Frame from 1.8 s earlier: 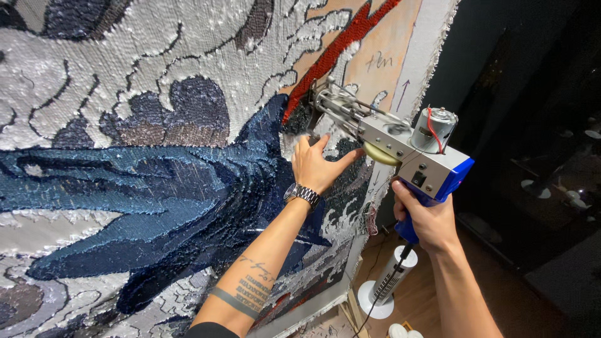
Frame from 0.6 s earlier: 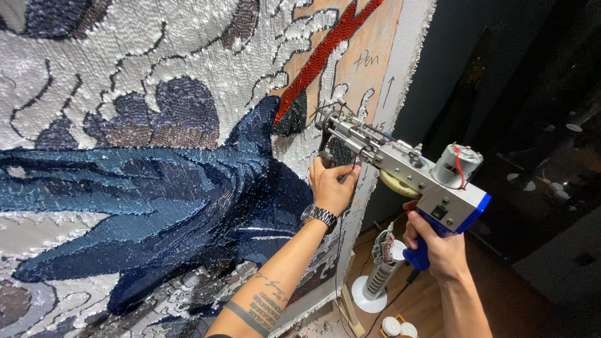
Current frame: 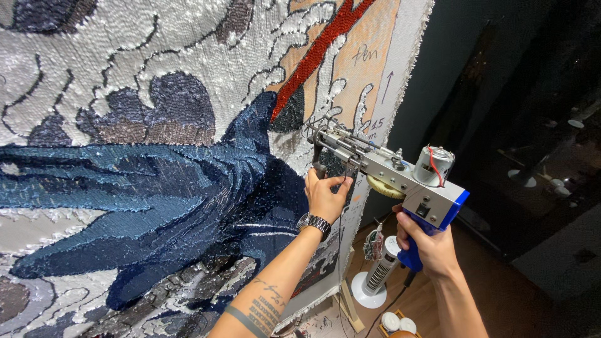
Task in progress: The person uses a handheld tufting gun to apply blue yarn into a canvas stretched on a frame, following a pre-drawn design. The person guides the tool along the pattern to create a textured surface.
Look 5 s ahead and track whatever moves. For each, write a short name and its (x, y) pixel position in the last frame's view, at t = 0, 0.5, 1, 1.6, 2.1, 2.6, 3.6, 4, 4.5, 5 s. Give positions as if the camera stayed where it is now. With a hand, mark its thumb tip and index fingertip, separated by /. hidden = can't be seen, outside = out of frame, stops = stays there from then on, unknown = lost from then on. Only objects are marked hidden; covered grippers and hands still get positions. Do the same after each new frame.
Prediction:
silver and blue tufting gun: (400, 184) (396, 180) (381, 167) (371, 168) (375, 161) (380, 152) (395, 146) (416, 162) (417, 173) (398, 184)
left hand: (351, 179)/(346, 179) (348, 180)/(342, 179) (339, 171)/(333, 170) (339, 171)/(319, 155) (345, 165)/(318, 143) (345, 154)/(319, 134) (357, 141)/(342, 131) (360, 144)/(352, 142) (362, 158)/(357, 156) (352, 177)/(348, 174)
right hand: (399, 216)/(395, 213) (394, 211)/(390, 210) (377, 199)/(374, 197) (365, 198)/(364, 202) (368, 192)/(366, 194) (373, 184)/(371, 185) (387, 177)/(389, 190) (404, 197)/(398, 193) (409, 211)/(403, 203) (396, 219)/(391, 214)

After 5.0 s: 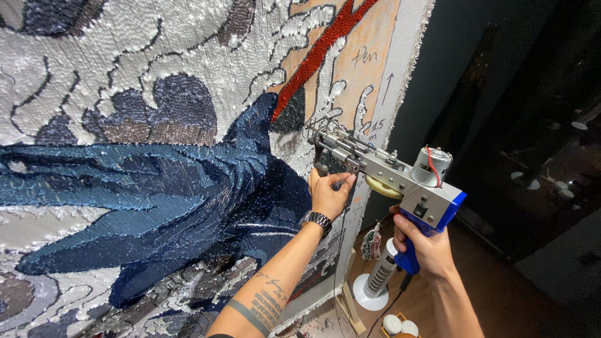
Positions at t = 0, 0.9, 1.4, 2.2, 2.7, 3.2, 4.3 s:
silver and blue tufting gun: (398, 183) (376, 164) (372, 165) (378, 152) (379, 146) (385, 141) (399, 178)
left hand: (353, 176)/(349, 174) (341, 165)/(335, 161) (344, 166)/(326, 150) (346, 152)/(324, 137) (347, 145)/(324, 128) (349, 135)/(329, 121) (355, 168)/(348, 167)
right hand: (396, 218)/(391, 212) (372, 196)/(369, 193) (370, 198)/(366, 195) (375, 188)/(371, 186) (376, 181)/(373, 178) (380, 178)/(377, 176) (398, 213)/(393, 212)

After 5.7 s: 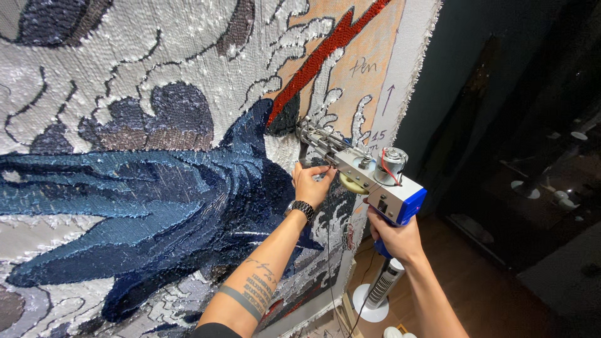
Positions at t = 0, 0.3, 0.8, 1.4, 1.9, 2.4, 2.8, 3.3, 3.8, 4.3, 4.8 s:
silver and blue tufting gun: (370, 181) (373, 174) (373, 172) (376, 163) (377, 162) (377, 159) (381, 156) (385, 152) (404, 171) (407, 192) (398, 194)
left hand: (336, 172)/(329, 169) (337, 171)/(329, 167) (343, 168)/(324, 158) (345, 160)/(323, 146) (343, 159)/(321, 143) (345, 155)/(319, 139) (345, 151)/(321, 133) (348, 145)/(328, 131) (348, 151)/(341, 147) (352, 169)/(348, 165) (348, 180)/(345, 178)
right hand: (368, 211)/(366, 217) (369, 209)/(364, 206) (369, 209)/(365, 206) (373, 199)/(369, 197) (370, 195)/(371, 204) (372, 196)/(368, 194) (376, 191)/(373, 195) (376, 188)/(376, 197) (391, 211)/(386, 213) (392, 235)/(386, 223) (385, 235)/(381, 227)

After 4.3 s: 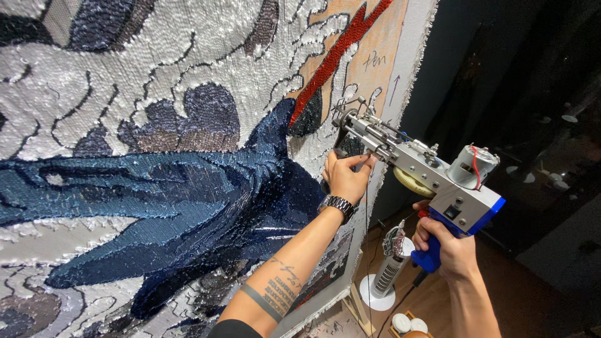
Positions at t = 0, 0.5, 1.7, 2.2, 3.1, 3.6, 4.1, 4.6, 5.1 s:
silver and blue tufting gun: (431, 177) (421, 181) (407, 171) (392, 164) (400, 153) (404, 145) (408, 136) (414, 138) (444, 154)
left hand: (374, 159)/(368, 156) (369, 170)/(365, 169) (362, 164)/(356, 163) (352, 158)/(345, 158) (365, 147)/(344, 137) (368, 140)/(344, 129) (368, 134)/(346, 123) (363, 132)/(355, 127) (383, 138)/(374, 135)
right hand: (421, 218)/(413, 208) (414, 219)/(408, 212) (410, 205)/(403, 200) (394, 197)/(390, 197) (400, 189)/(397, 188) (404, 183)/(399, 177) (408, 176)/(403, 170) (415, 177)/(417, 185) (441, 196)/(429, 183)

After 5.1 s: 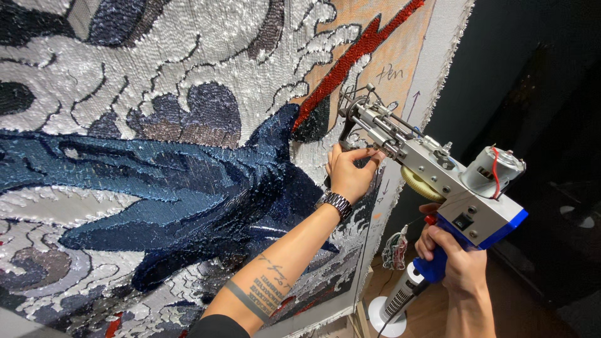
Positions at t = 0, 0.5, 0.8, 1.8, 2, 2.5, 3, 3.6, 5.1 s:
silver and blue tufting gun: (442, 181) (419, 200) (413, 198) (388, 182) (389, 182) (392, 177) (393, 174) (397, 170) (408, 156)
left hand: (382, 156)/(376, 151) (369, 182)/(366, 179) (366, 183)/(363, 181) (349, 170)/(350, 167) (351, 168)/(346, 165) (359, 164)/(345, 153) (358, 160)/(342, 147) (358, 156)/(339, 143) (366, 146)/(356, 138)
right hand: (429, 225)/(420, 210) (412, 241)/(405, 228) (407, 240)/(400, 227) (385, 215)/(384, 215) (384, 214)/(380, 210) (389, 213)/(389, 216) (390, 207)/(383, 200) (393, 205)/(388, 202) (403, 197)/(398, 196)

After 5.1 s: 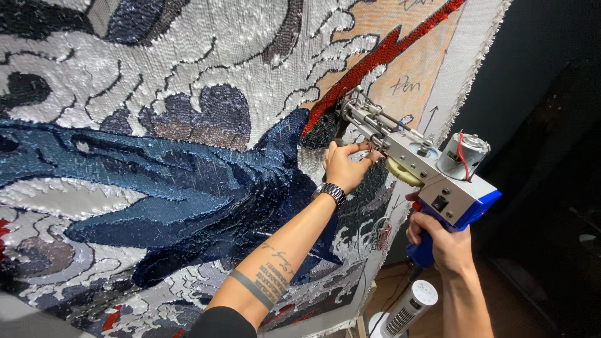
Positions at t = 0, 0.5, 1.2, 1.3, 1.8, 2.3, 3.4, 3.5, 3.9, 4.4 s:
silver and blue tufting gun: (423, 170) (456, 194) (436, 211) (434, 210) (425, 205) (406, 190) (402, 188) (404, 188) (410, 180) (416, 170)
left hand: (378, 157)/(368, 148) (395, 169)/(389, 163) (384, 194)/(380, 191) (382, 194)/(378, 191) (376, 191)/(372, 189) (368, 179)/(363, 177) (369, 177)/(354, 163) (370, 176)/(356, 161) (376, 168)/(359, 151) (379, 164)/(358, 141)
right hand: (414, 213)/(409, 212) (445, 244)/(450, 235) (431, 257)/(423, 244) (429, 256)/(420, 242) (420, 248)/(411, 236) (402, 229)/(396, 222) (397, 224)/(391, 221) (398, 223)/(393, 224) (403, 220)/(401, 214) (406, 214)/(400, 206)

